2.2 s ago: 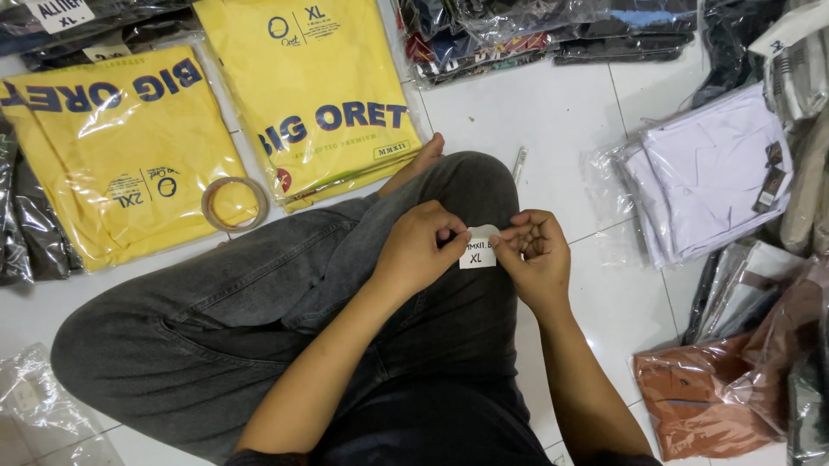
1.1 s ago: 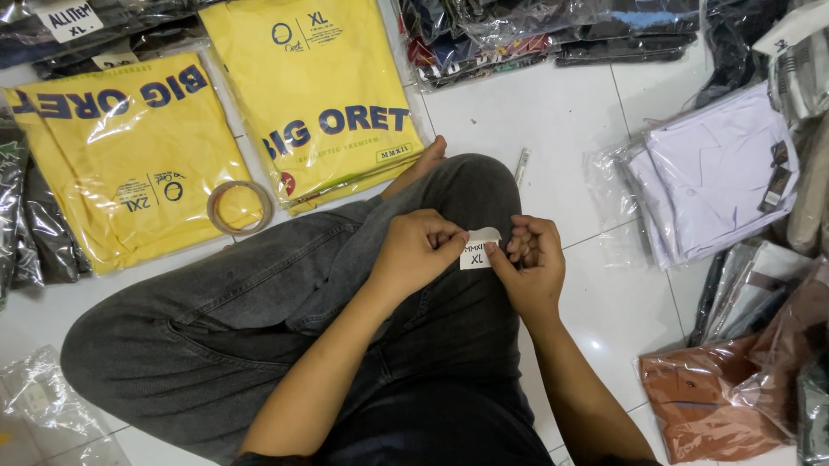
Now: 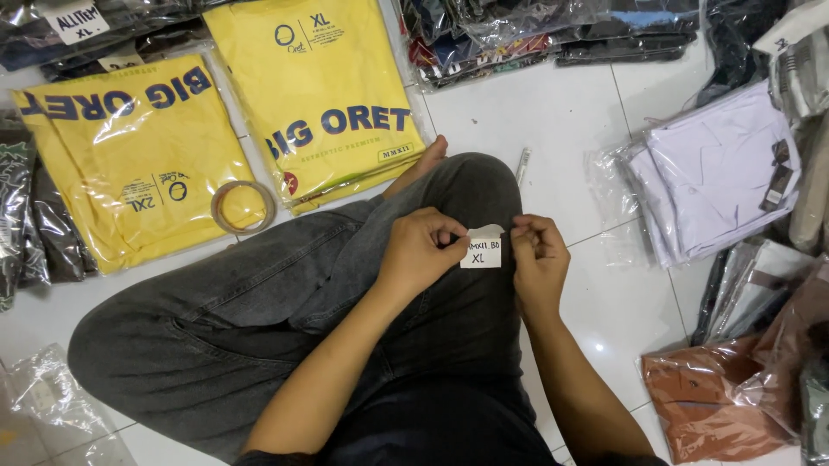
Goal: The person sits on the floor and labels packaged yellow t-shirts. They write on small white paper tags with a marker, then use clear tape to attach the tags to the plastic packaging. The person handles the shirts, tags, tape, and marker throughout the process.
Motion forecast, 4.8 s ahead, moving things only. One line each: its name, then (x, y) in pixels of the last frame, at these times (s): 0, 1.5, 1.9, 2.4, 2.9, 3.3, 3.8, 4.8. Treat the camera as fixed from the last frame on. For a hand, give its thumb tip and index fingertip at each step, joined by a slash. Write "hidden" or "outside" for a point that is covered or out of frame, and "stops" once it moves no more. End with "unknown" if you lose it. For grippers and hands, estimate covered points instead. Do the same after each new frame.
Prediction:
white paper tag marked XL: (482, 251) (358, 190) (354, 187) (351, 187) (350, 189) (350, 189) (350, 190) (346, 182)
left hand: (465, 240)/(463, 234) (336, 183)/(337, 182) (333, 181)/(334, 182) (330, 181)/(332, 187) (331, 180)/(333, 186) (330, 181)/(330, 185) (334, 177)/(324, 186) (330, 184)/(315, 174)
right hand: (514, 232)/(513, 220) (368, 171)/(370, 169) (365, 164)/(367, 167) (365, 162)/(370, 169) (365, 163)/(369, 170) (364, 165)/(367, 168) (360, 171)/(376, 151) (362, 171)/(369, 142)

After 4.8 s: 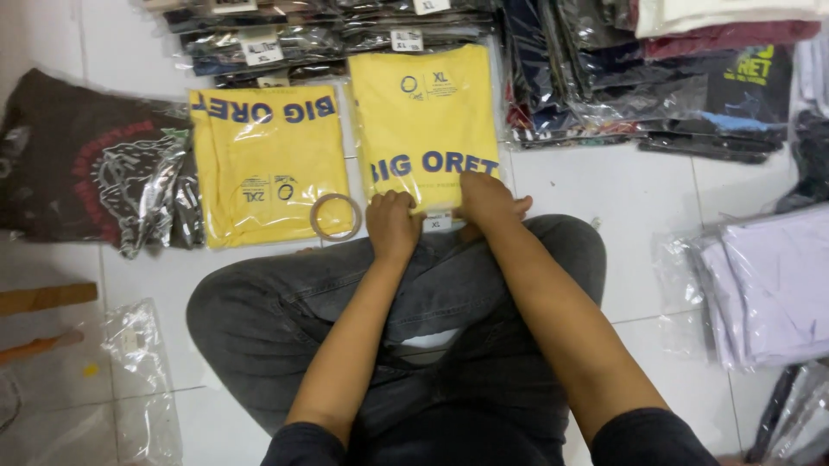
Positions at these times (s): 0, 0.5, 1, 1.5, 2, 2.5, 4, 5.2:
packaged yellow 2XL t-shirt: (271, 164) (271, 164) (276, 159) (269, 158) (256, 189) (386, 208) (411, 113) (410, 112)
roll of clear tape: (334, 216) (334, 216) (334, 216) (347, 209) (349, 218) hidden (296, 226) (296, 226)
left hand: (422, 220)/(412, 209) (304, 179)/(270, 178) (279, 206)/(279, 207) (275, 184)/(258, 199) (234, 197)/(184, 215) (335, 273)/(313, 231) (212, 372)/(190, 373) (377, 310)/(382, 297)
right hand: (454, 214)/(465, 190) (484, 191)/(482, 186) (474, 187)/(484, 185) (350, 238)/(358, 225) (353, 241)/(362, 220) (466, 172)/(454, 168) (470, 130)/(494, 108) (410, 272)/(397, 274)

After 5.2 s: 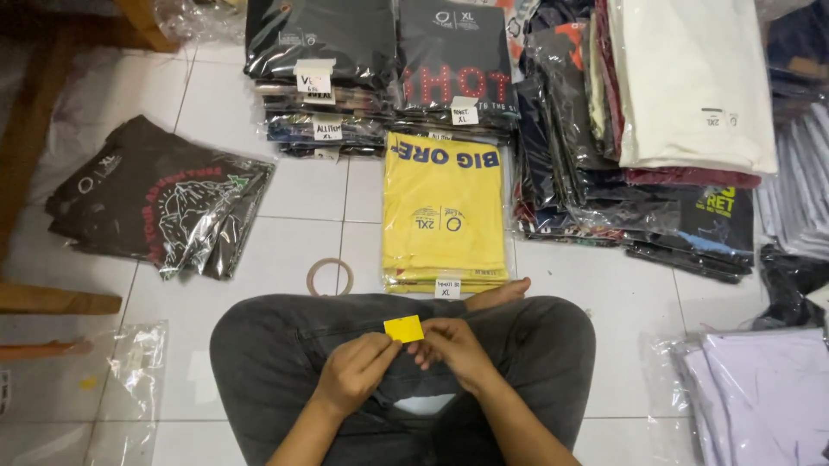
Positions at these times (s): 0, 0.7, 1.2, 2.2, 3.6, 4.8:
packaged yellow 2XL t-shirt: (444, 205) (444, 205) (444, 205) (444, 205) (441, 225) (443, 228)
white paper tag with yellow back: (404, 329) (406, 321) (512, 272) (540, 223) (467, 239) (445, 257)
left hand: (391, 356)/(398, 344) (392, 332)/(393, 322) (383, 321)/(384, 315) (352, 289)/(343, 286) (396, 258)/(381, 247) (438, 270)/(436, 261)
right hand: (420, 334)/(408, 335) (416, 329)/(418, 295) (521, 271)/(514, 268) (551, 237)/(552, 229) (482, 253)/(492, 251) (580, 354)/(591, 352)

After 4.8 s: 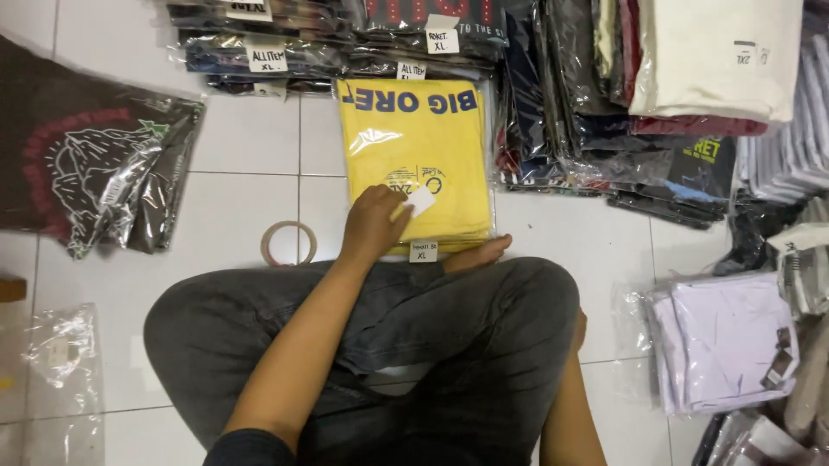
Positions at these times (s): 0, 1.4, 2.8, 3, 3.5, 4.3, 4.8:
white permanent marker: hidden (580, 225) (495, 209) (484, 223) (464, 220) (457, 218) (453, 218)
black marker cap: hidden (427, 320) (396, 199) (403, 208) (401, 207) (405, 212) (405, 215)
left hand: (409, 211)/(406, 200) (411, 322)/(413, 324) (408, 219)/(405, 195) (411, 225)/(409, 201) (407, 221)/(403, 207) (409, 228)/(397, 220) (409, 228)/(400, 215)
right hand: (551, 289)/(560, 286) (541, 213)/(530, 221) (458, 210)/(464, 198) (448, 217)/(455, 213) (432, 218)/(437, 209) (426, 219)/(430, 218) (423, 217)/(429, 219)

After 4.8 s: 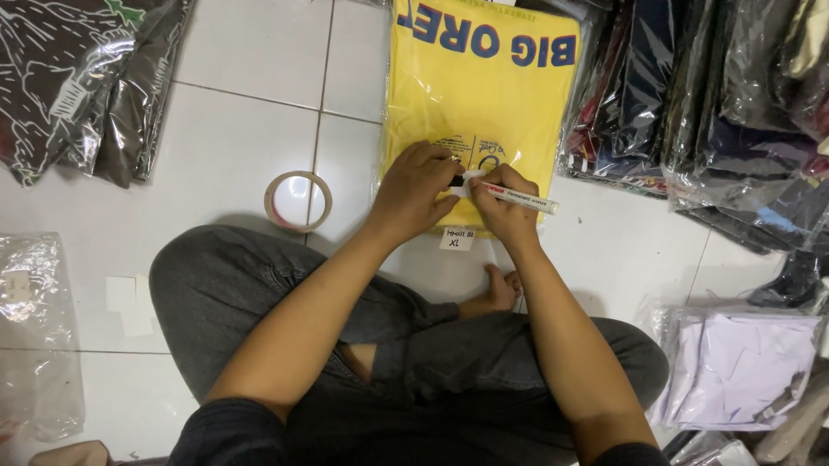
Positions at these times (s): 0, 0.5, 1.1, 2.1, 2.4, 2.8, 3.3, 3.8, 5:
white permanent marker: (512, 195) (512, 200) (515, 197) (509, 199) (507, 202) (528, 200) (527, 204) (513, 200) (508, 204)
right hand: (474, 183)/(481, 188) (472, 188)/(481, 194) (482, 190)/(483, 190) (473, 187)/(480, 192) (472, 192)/(478, 195) (490, 192)/(491, 192) (492, 191)/(496, 193) (475, 185)/(481, 188) (468, 191)/(475, 195)

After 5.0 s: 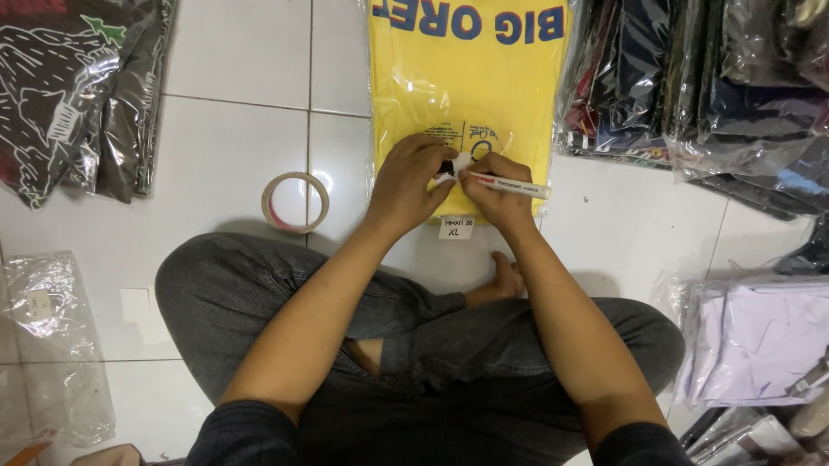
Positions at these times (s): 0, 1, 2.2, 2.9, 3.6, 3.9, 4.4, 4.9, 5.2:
white paper tag with yellow back: (453, 167) (453, 168) (453, 167) (454, 168) (452, 168) (451, 167) (452, 167) (456, 167) (471, 173)
white permanent marker: (504, 184) (508, 181) (510, 180) (514, 181) (506, 180) (503, 181) (504, 181) (516, 181) (586, 192)
left hand: (449, 184)/(452, 155) (448, 184)/(450, 155) (449, 183)/(453, 154) (448, 184)/(452, 156) (446, 185)/(450, 155) (446, 184)/(450, 154) (446, 184)/(450, 154) (450, 185)/(454, 155) (447, 170)/(473, 152)
right hand: (462, 173)/(470, 177) (471, 170)/(477, 171) (469, 166)/(479, 171) (476, 167)/(482, 171) (468, 169)/(475, 173) (467, 168)/(473, 173) (468, 172)/(474, 172) (479, 170)/(485, 172) (574, 164)/(556, 180)

